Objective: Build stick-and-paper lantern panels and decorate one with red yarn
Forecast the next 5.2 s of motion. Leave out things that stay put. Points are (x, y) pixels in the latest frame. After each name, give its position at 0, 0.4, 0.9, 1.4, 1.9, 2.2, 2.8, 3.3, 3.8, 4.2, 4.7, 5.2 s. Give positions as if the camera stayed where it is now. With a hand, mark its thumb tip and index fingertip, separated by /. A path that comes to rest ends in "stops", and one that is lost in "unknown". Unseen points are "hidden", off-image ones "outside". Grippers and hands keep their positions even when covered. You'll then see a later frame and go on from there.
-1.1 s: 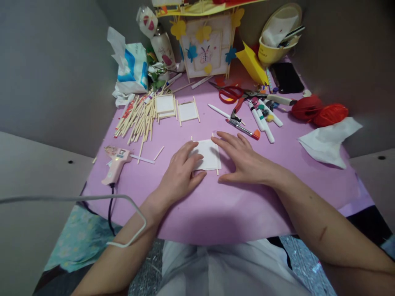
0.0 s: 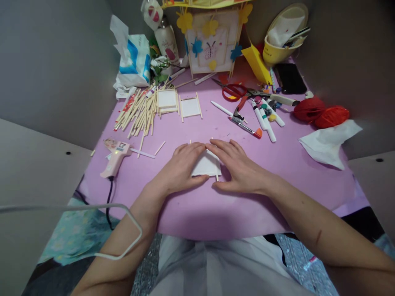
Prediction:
left hand: (208, 177)/(213, 148) (207, 174)/(212, 150) (205, 176)/(211, 149) (207, 175)/(212, 150) (207, 175)/(209, 159) (214, 178)/(212, 156) (215, 174)/(211, 159) (214, 173)/(211, 158) (217, 170)/(211, 158) (218, 169)/(214, 158) (219, 182)/(213, 153) (214, 175)/(213, 156)
right hand: (217, 182)/(206, 146) (216, 176)/(201, 148) (217, 172)/(199, 153) (217, 172)/(203, 147) (226, 169)/(212, 147) (227, 169)/(213, 149) (226, 169)/(213, 149) (227, 173)/(223, 167) (227, 166)/(224, 162) (229, 164)/(225, 159) (232, 162)/(224, 156) (225, 168)/(218, 159)

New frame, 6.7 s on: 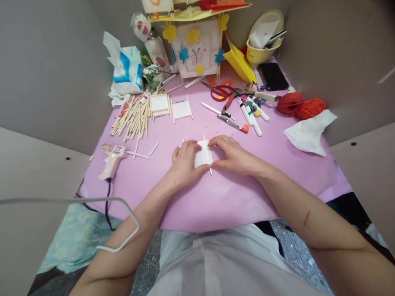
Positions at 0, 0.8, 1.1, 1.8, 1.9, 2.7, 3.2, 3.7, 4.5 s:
white paper panel with stick frame: (198, 155) (198, 155) (197, 157) (196, 157) (197, 156) (197, 155) (195, 156) (198, 145) (199, 145)
left hand: (208, 166)/(203, 150) (208, 164)/(201, 147) (205, 175)/(197, 140) (200, 168)/(201, 143) (200, 168)/(201, 142) (195, 165)/(195, 140) (179, 156)/(185, 141) (184, 154)/(183, 143) (194, 155)/(187, 139)
right hand: (214, 163)/(208, 148) (213, 162)/(208, 147) (209, 166)/(206, 146) (207, 166)/(201, 145) (207, 165)/(200, 145) (208, 170)/(208, 147) (218, 153)/(211, 148) (216, 132)/(208, 124) (212, 151)/(210, 135)

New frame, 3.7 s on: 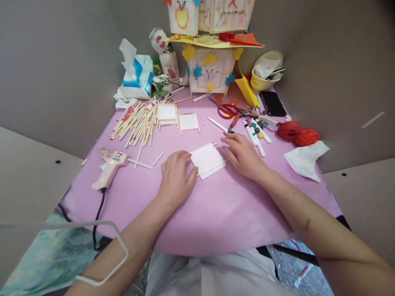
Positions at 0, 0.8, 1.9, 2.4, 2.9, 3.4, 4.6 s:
pink hot glue gun: (111, 165) (111, 165) (111, 165) (111, 165) (111, 165) (111, 165) (128, 164)
left hand: (193, 168)/(192, 156) (201, 170)/(194, 153) (202, 169)/(195, 152) (202, 170)/(195, 153) (202, 170)/(195, 153) (192, 165)/(196, 161) (132, 174)/(135, 176)
right hand: (226, 150)/(219, 141) (219, 168)/(218, 151) (224, 171)/(222, 153) (225, 169)/(222, 157) (227, 167)/(223, 163) (229, 164)/(226, 166) (226, 166)/(225, 169)

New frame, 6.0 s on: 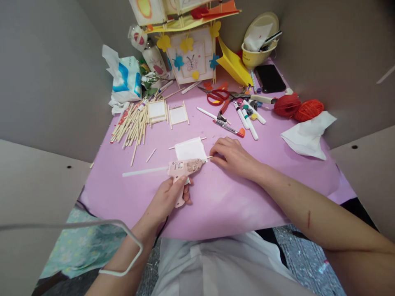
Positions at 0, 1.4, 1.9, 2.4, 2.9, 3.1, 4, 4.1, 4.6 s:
pink hot glue gun: (181, 175) (178, 176) (171, 179) (168, 180) (164, 182) (162, 182) (154, 185) stops
left hand: (187, 175)/(193, 184) (184, 177)/(188, 188) (178, 179)/(182, 190) (175, 180)/(179, 192) (171, 181)/(175, 194) (169, 182)/(174, 194) (162, 187)/(165, 202) stops

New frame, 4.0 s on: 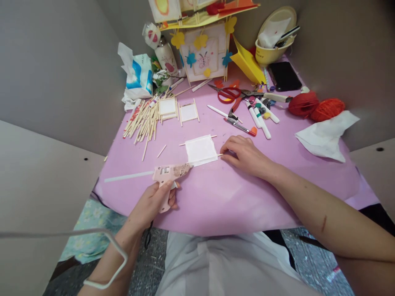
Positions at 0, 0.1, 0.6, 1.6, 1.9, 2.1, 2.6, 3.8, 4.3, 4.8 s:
pink hot glue gun: (167, 179) (165, 179) (165, 179) (165, 178) (166, 178) (165, 179) (164, 178) (165, 176) (173, 172) (177, 173)
left hand: (173, 181)/(176, 196) (171, 181)/(175, 195) (171, 181)/(175, 195) (172, 179)/(174, 193) (171, 179)/(175, 191) (173, 180)/(174, 195) (173, 182)/(173, 195) (174, 178)/(175, 190) (179, 175)/(181, 190) (184, 175)/(186, 185)

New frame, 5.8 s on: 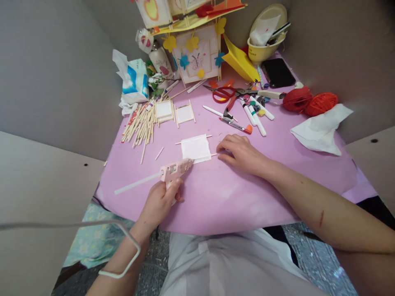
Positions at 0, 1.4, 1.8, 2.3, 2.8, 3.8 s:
pink hot glue gun: (173, 176) (126, 156) (116, 163) stops
left hand: (180, 179)/(180, 200) (136, 159)/(137, 167) (125, 168)/(113, 164) (182, 165)/(184, 157) (186, 162)/(188, 164) (203, 165)/(187, 137)
right hand: (219, 155)/(217, 153) (217, 156)/(212, 158) (217, 156)/(213, 157) (227, 148)/(223, 151) (221, 155)/(215, 140) (212, 159)/(207, 128)

